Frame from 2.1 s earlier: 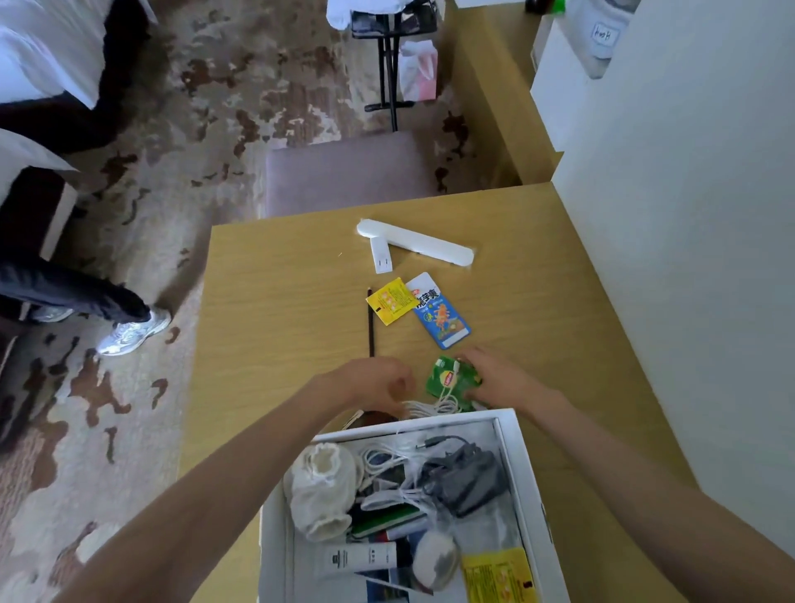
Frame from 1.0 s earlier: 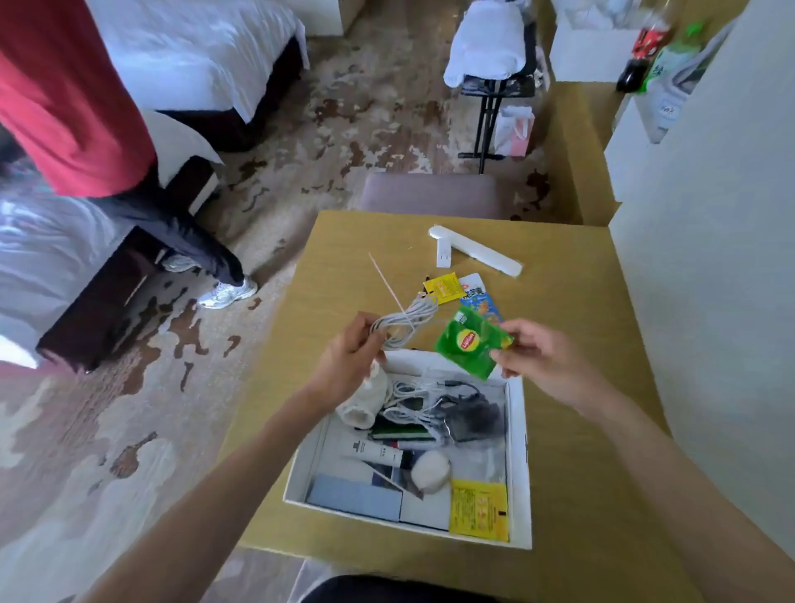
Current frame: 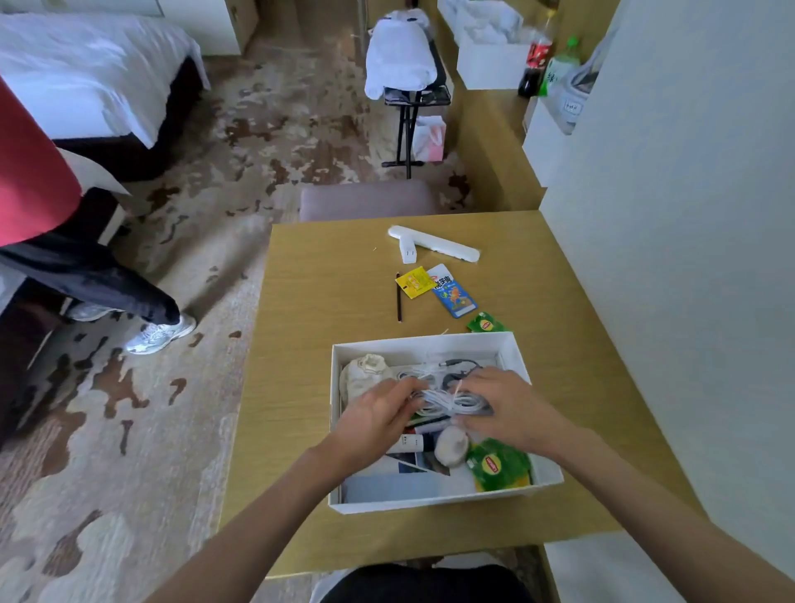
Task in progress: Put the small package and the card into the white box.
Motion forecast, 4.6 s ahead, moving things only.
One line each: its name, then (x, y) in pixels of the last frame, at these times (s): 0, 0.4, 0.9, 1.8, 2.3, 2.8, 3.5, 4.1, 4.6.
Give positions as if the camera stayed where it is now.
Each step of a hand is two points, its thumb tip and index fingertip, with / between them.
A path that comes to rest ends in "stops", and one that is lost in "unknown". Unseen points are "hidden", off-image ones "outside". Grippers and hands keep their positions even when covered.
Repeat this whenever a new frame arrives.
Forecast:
coiled white cable: (442, 399) (431, 375) (411, 380) (424, 385) stops
green Lipton tea bag: (486, 324) (486, 324) (486, 324) (482, 324) (498, 319) (524, 300) (526, 276) (510, 299) (510, 388)
yellow Lipton tea bag: (415, 282) (415, 282) (415, 282) (415, 282) (415, 282) (422, 284) (457, 267) (475, 322) (501, 406)
left hand: (421, 399)/(424, 389) (396, 379)/(398, 370) (369, 374)/(385, 362) (432, 302)/(437, 300) (457, 312)/(456, 287) (451, 304)/(453, 294) (451, 259)/(453, 267) (466, 325)/(475, 327) (460, 393)/(461, 391)
right hand: (454, 418)/(451, 390) (443, 385)/(439, 355) (437, 381)/(421, 373) (473, 340)/(486, 308) (496, 323)/(496, 320) (523, 302)/(518, 312) (528, 273)/(520, 279) (514, 304)/(500, 302) (507, 397)/(509, 399)

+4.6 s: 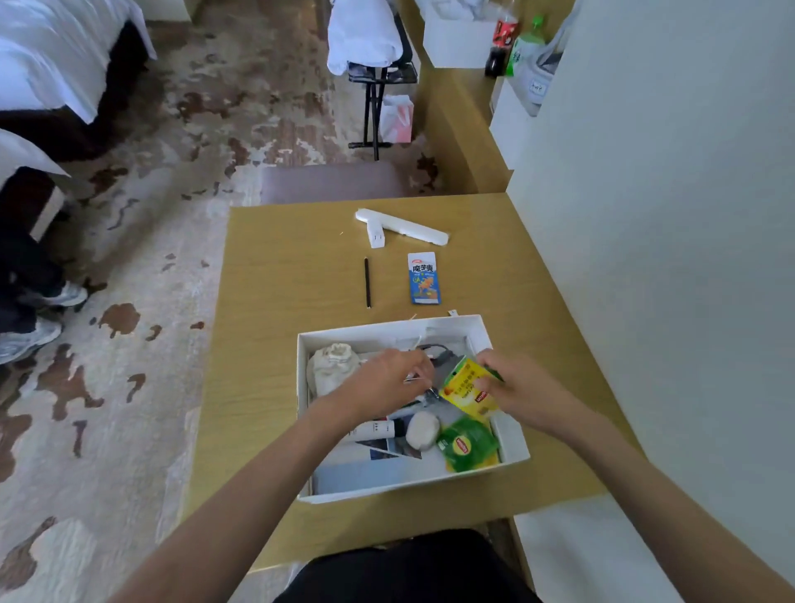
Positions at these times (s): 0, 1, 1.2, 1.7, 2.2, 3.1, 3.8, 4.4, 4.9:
yellow Lipton tea bag: (470, 388) (470, 448) stops
blue snack packet: (424, 277) (424, 277) (424, 277) (424, 277) (433, 277) (369, 331) (391, 334) (395, 342) (383, 351)
small toothpaste tube: (453, 313) (453, 313) (453, 313) (457, 318) (464, 323) (401, 428) (390, 415) stops
left hand: (429, 377)/(430, 375) (387, 350)/(416, 357) (399, 308)/(417, 313) (397, 283)/(399, 288) (437, 285)/(424, 281) (356, 340)/(344, 346) (340, 348)/(363, 335) (359, 331)/(355, 330) (336, 280)/(343, 283)
right hand: (476, 379)/(477, 381) (474, 362)/(467, 353) (496, 298)/(487, 296) (460, 330)/(461, 325) (467, 333)/(469, 326) (411, 411)/(407, 413) (425, 346)/(418, 341) (435, 325)/(425, 318) (426, 277)/(421, 276)

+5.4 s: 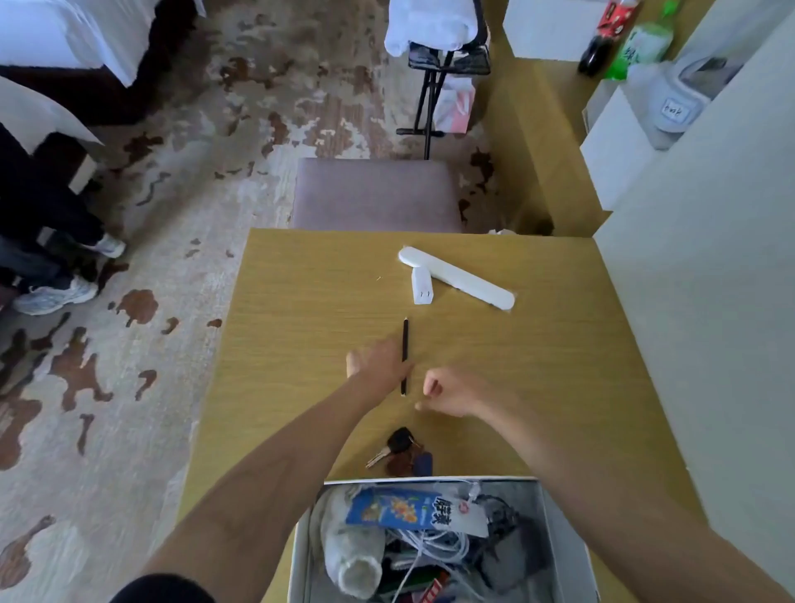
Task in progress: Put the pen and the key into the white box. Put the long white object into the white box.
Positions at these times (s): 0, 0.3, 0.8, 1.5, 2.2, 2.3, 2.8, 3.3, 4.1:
black pen: (404, 356) (387, 357) (412, 457) outside (411, 560) (414, 569) (360, 577) stops
keys with brown fob: (402, 451) (416, 434) (526, 488) outside outside outside outside stops
small white carton: (422, 286) (422, 286) (422, 286) (422, 286) (422, 286) (422, 286) (422, 286) (428, 290) (445, 381)
long white package: (457, 277) (457, 277) (457, 277) (457, 277) (457, 277) (457, 277) (457, 277) (455, 276) (510, 330)
left hand: (408, 357)/(388, 353) (391, 358)/(377, 359) (414, 483)/(408, 486) outside outside/(390, 601) outside (383, 396)/(399, 392) (406, 298)/(435, 275) (460, 394)/(452, 350)
right hand: (414, 404)/(425, 399) (413, 430)/(423, 426) (513, 448)/(510, 439) outside outside outside (499, 393)/(488, 377) (488, 325)/(500, 288) (529, 398)/(538, 388)

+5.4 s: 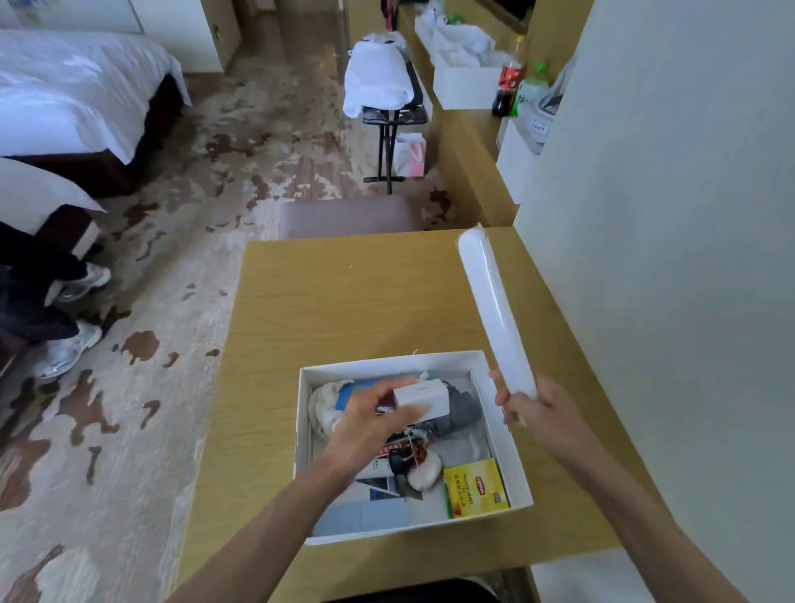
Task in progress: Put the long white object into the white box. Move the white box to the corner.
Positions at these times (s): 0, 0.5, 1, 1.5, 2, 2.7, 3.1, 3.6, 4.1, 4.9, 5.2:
white cardboard box: (406, 448) (406, 448) (406, 448) (406, 448) (406, 448) (406, 448) (410, 440) (383, 434) (132, 484) outside hidden
small white carton: (422, 400) (447, 456) (449, 483) (430, 510) (429, 511) hidden hidden hidden hidden hidden hidden
long white package: (496, 313) (441, 373) (424, 402) (404, 427) (396, 445) (394, 510) stops
left hand: (423, 406)/(419, 384) (444, 468)/(444, 447) (404, 476)/(410, 470) (373, 463)/(394, 464) (298, 440)/(324, 441) (303, 434)/(310, 421) (305, 443)/(303, 424) (273, 463)/(270, 460) outside unknown
right hand: (503, 391)/(497, 388) (447, 460)/(456, 443) (458, 484)/(463, 462) (443, 507)/(438, 481) (431, 479)/(449, 468) (446, 454)/(437, 450) (492, 427)/(493, 429) (473, 414)/(483, 426) (206, 413)/(211, 421) outside unknown

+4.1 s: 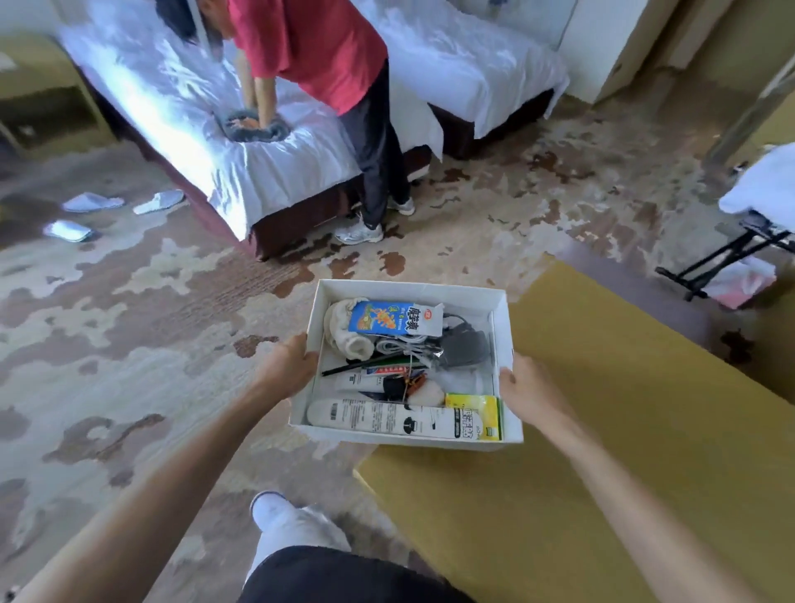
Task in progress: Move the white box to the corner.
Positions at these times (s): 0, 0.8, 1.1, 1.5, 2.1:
white cardboard box: (409, 364) outside outside outside outside
left hand: (309, 352)/(310, 354) outside outside outside outside
right hand: (506, 372)/(499, 379) outside outside outside outside

